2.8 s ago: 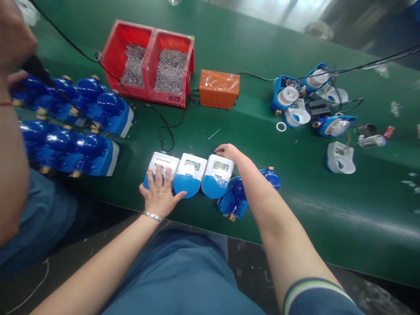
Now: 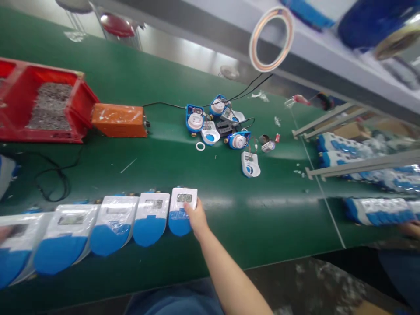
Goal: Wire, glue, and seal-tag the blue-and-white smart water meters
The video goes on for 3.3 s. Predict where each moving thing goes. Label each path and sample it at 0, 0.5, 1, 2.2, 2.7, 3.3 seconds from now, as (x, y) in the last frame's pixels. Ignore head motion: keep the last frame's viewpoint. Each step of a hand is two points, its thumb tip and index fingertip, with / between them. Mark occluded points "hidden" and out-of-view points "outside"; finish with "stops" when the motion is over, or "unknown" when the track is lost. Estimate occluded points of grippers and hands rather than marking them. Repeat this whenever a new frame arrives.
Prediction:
blue-and-white water meter: hidden hidden (286, 229) (315, 222) stops
blue-and-white water meter: (66, 238) (159, 222) (298, 230) (329, 224) stops
blue-and-white water meter: (113, 225) (184, 222) (317, 225) hidden hidden (363, 230)
blue-and-white water meter: (151, 218) (205, 218) (325, 222) (350, 216) stops
blue-and-white water meter: (182, 211) (229, 213) (333, 219) (361, 215) stops
bunch of green-wire seal tags: (299, 170) (299, 170) (299, 170) (298, 170) (305, 181) (337, 198)
right hand: (185, 203)/(191, 196) (233, 207)/(234, 203) (339, 215)/(334, 216) (294, 174)/(293, 168) (304, 181)/(303, 182) (347, 203)/(343, 202)

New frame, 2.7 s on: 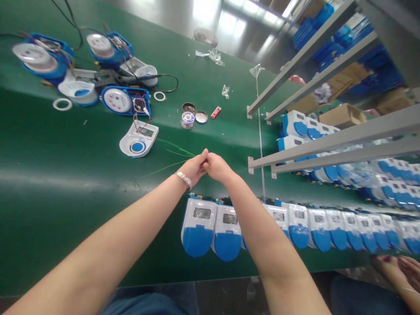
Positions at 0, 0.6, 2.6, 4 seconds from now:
bunch of green-wire seal tags: (203, 163) (189, 191) (160, 288) (168, 293)
seal tag with green wire: hidden (222, 200) (171, 286) (215, 292)
left hand: (206, 149)/(211, 158) (162, 148)/(179, 174) (144, 249)/(145, 279) (173, 262)/(174, 260)
right hand: (207, 164)/(203, 164) (219, 201)/(219, 199) (169, 303)/(178, 260) (213, 287)/(212, 299)

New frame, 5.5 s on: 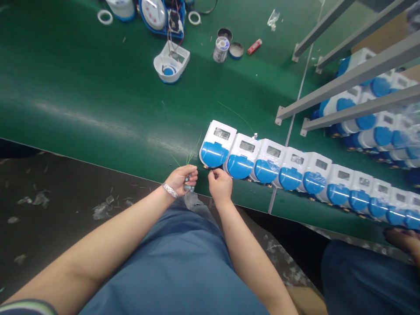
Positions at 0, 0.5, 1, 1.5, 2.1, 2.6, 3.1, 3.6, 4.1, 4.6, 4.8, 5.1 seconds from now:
bunch of green-wire seal tags: (188, 184) (186, 179) (190, 178) (192, 193) (191, 194) (190, 195) (189, 196) (190, 195) (199, 195) (207, 198) (206, 196) (205, 194)
seal tag with green wire: (213, 174) (214, 174) (209, 176) (216, 187) (221, 185) (220, 185) (220, 186) (217, 186) (214, 187) (218, 192) (217, 188) (217, 186)
left hand: (198, 168)/(190, 172) (197, 166)/(197, 163) (201, 169)/(200, 169) (206, 181)/(200, 183) (205, 182)/(198, 183) (204, 182)/(197, 183) (203, 183)/(196, 184) (203, 182)/(197, 183) (212, 186)/(208, 188) (222, 184)/(213, 188) (221, 180)/(211, 185) (221, 180)/(213, 184)
right hand: (212, 171)/(209, 178) (213, 168)/(208, 175) (206, 173)/(206, 173) (218, 185)/(220, 184) (220, 188)/(225, 181) (220, 188)/(224, 181) (218, 188)/(223, 181) (216, 189)/(222, 180) (210, 189)/(222, 176) (219, 186)/(214, 194) (216, 185)/(215, 188) (216, 183)/(215, 188)

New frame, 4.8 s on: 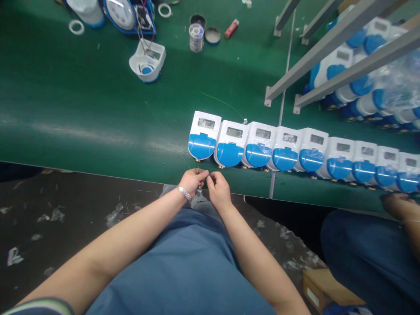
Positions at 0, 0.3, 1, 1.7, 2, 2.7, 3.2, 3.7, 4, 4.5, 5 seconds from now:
bunch of green-wire seal tags: (199, 187) (198, 185) (197, 180) (194, 177) (195, 177) (189, 178) (187, 177) (196, 179) (199, 176) (195, 187) (206, 190)
seal tag with green wire: (207, 178) (207, 176) (205, 171) (203, 166) (204, 166) (201, 164) stops
seal tag with green wire: hidden hidden hidden hidden hidden hidden hidden (203, 207) (226, 210) (253, 189) (255, 189)
left hand: (212, 170)/(203, 176) (212, 170)/(205, 175) (210, 166)/(203, 171) (208, 161)/(199, 168) (208, 162)/(199, 168) (203, 163)/(197, 168) (193, 159)/(196, 163) (194, 158)/(203, 166) (195, 153)/(204, 163) (191, 168)/(200, 173) (207, 172)/(205, 183)

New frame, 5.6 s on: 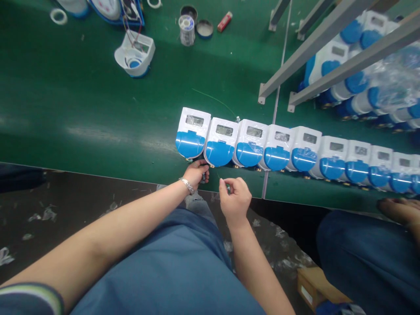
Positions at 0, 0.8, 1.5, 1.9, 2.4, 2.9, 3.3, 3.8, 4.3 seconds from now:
bunch of green-wire seal tags: (203, 177) (197, 194) (207, 196) (207, 196) (208, 195) (209, 195) (212, 195) (212, 192) (214, 191)
seal tag with green wire: (228, 186) (220, 182) (228, 188) (228, 186) (227, 185) (221, 186) (219, 187) (218, 187) (219, 183)
left hand: (209, 167)/(209, 163) (210, 191)/(207, 190) (220, 184)/(215, 186) (221, 183)/(216, 185) (221, 182)/(216, 184) (225, 185)/(220, 186) (226, 180)/(216, 185) (227, 180)/(219, 186) (226, 177)/(217, 182)
right hand: (223, 180)/(222, 186) (220, 180)/(224, 177) (231, 191)/(234, 183) (230, 190)/(236, 182) (229, 191)/(235, 181) (216, 190)/(226, 176) (222, 184)/(221, 192) stops

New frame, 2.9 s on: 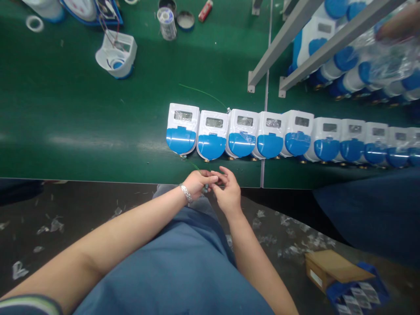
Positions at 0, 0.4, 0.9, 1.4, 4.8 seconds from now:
seal tag with green wire: (218, 179) (217, 180) (216, 180) (217, 177) (210, 163)
right hand: (212, 183)/(221, 168) (218, 177)/(217, 185) stops

